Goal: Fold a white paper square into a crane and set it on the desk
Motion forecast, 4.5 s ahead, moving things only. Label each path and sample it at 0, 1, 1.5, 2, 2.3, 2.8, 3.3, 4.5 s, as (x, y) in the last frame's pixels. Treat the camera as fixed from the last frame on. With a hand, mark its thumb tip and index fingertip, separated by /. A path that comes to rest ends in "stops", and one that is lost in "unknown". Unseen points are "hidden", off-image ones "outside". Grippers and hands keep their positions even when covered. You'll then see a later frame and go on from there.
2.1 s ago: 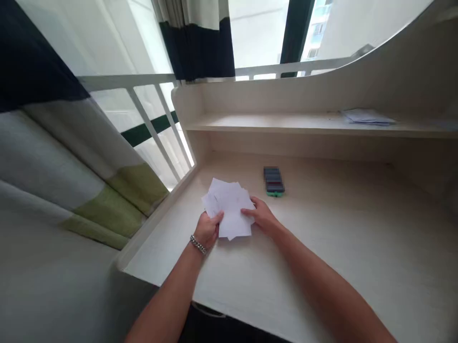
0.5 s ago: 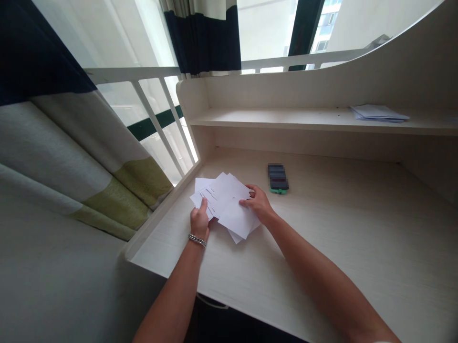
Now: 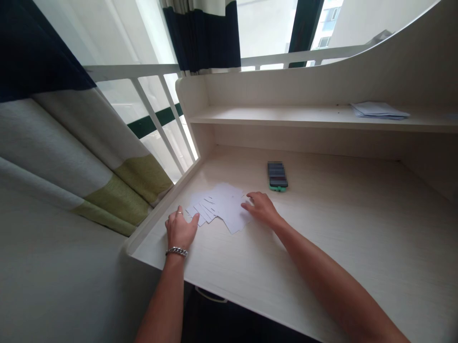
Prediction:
single white paper square: hidden (274, 215) (294, 225) (293, 225) (291, 223) (293, 223) (294, 226) (293, 236)
right hand: (242, 204)/(245, 196) (281, 214)/(275, 204) (305, 218)/(301, 209) (305, 220)/(304, 211) (305, 218)/(304, 212) (306, 221)/(305, 211) (310, 221)/(307, 209) (315, 226)/(308, 218)

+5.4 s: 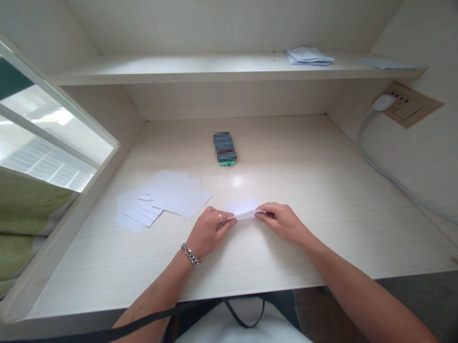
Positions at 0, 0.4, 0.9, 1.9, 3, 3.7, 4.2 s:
left hand: (235, 224)/(239, 224) (232, 208)/(228, 199) (230, 207)/(225, 198) (229, 207)/(223, 198) (230, 207)/(223, 199) (230, 207)/(227, 209) (230, 206)/(227, 209)
right hand: (259, 218)/(254, 220) (255, 206)/(256, 199) (255, 205)/(260, 205) stops

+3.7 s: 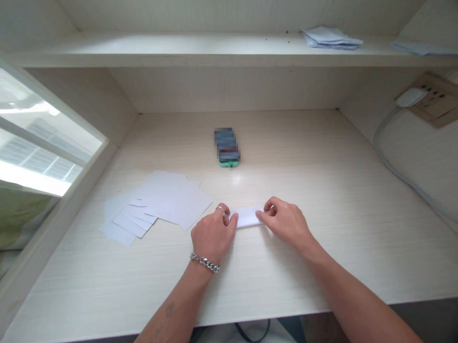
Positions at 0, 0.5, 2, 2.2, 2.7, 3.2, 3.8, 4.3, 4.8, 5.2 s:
single white paper square: (247, 217) (248, 216) (240, 218) (241, 217) (244, 219) (245, 218) (246, 219) (247, 218) (254, 220) (261, 221)
left hand: (233, 216)/(228, 217) (233, 215)/(229, 217) (238, 238)/(244, 227) (238, 244)/(245, 227) (242, 247)/(249, 229) (241, 251)/(246, 231) (234, 259)/(229, 232) (236, 245)/(242, 229) (240, 231)/(238, 237) (247, 235)/(253, 235)
right hand: (260, 212)/(266, 214) (260, 211)/(266, 216) (241, 242)/(239, 227) (241, 241)/(239, 226) (260, 247)/(261, 226) (246, 251)/(241, 230) (239, 259)/(241, 230) (248, 255)/(250, 229) (275, 243)/(269, 230) (282, 240)/(275, 231)

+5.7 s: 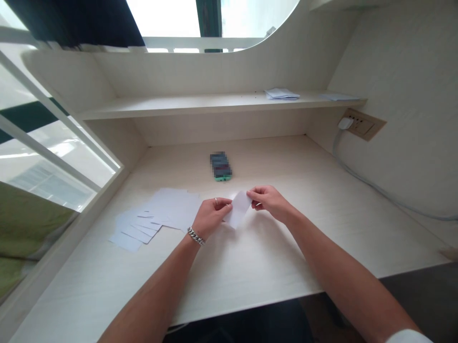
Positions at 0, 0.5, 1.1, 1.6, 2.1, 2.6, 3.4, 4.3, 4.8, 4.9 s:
single white paper square: (238, 210) (234, 215) (240, 212) (234, 207) (229, 218) (229, 214) (243, 205) (243, 200) (236, 213) (236, 211)
left hand: (233, 205)/(235, 205) (231, 206)/(230, 211) (224, 204)/(222, 211) (227, 204)/(226, 205) (229, 205)/(231, 208) (226, 202)/(225, 205) (221, 208)/(222, 212) (222, 202)/(222, 205) (229, 205)/(229, 206) (231, 206)/(230, 209)
right hand: (246, 192)/(246, 199) (239, 207)/(241, 206) (243, 201)/(245, 205) (237, 202)/(238, 207) (234, 204)/(235, 205) (236, 204)/(241, 206) (248, 191)/(250, 195) (248, 189)/(251, 192) (239, 199)/(240, 202) (240, 199)/(240, 202)

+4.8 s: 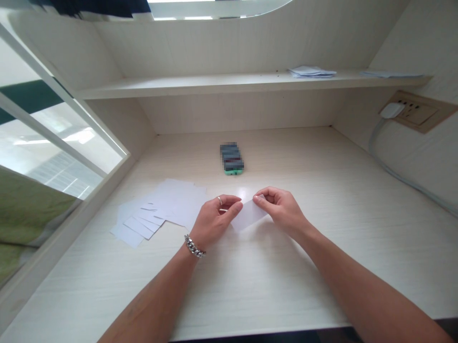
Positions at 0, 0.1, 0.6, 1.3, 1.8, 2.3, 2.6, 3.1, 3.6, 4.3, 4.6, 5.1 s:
single white paper square: (248, 214) (248, 212) (244, 224) (240, 215) (246, 209) (243, 216) (238, 208) (235, 223) stops
left hand: (241, 204)/(240, 205) (242, 206)/(241, 208) (240, 212)/(243, 214) (233, 205)/(232, 209) (233, 204)/(231, 209) (238, 206)/(236, 205) (236, 205)/(233, 204) (242, 212)/(241, 209) (239, 211)/(241, 210) (240, 213)/(243, 212) stops
right hand: (254, 198)/(254, 202) (254, 197)/(254, 201) (253, 215)/(247, 219) (266, 209)/(263, 213) (256, 197)/(257, 205) (252, 200)/(253, 209) (255, 194)/(250, 204) (246, 214)/(243, 216) (250, 212)/(244, 206) (246, 214)/(241, 212) stops

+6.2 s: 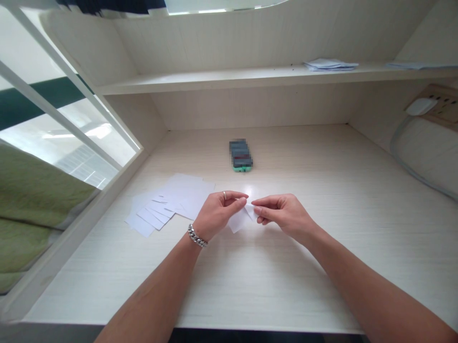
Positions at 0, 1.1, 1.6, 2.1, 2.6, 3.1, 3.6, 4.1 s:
left hand: (249, 202)/(249, 200) (250, 207)/(248, 204) (251, 207)/(249, 207) (250, 206)/(247, 206) (252, 210)/(249, 209) (254, 210)/(252, 210) (251, 208)/(253, 203) (243, 194)/(245, 197)

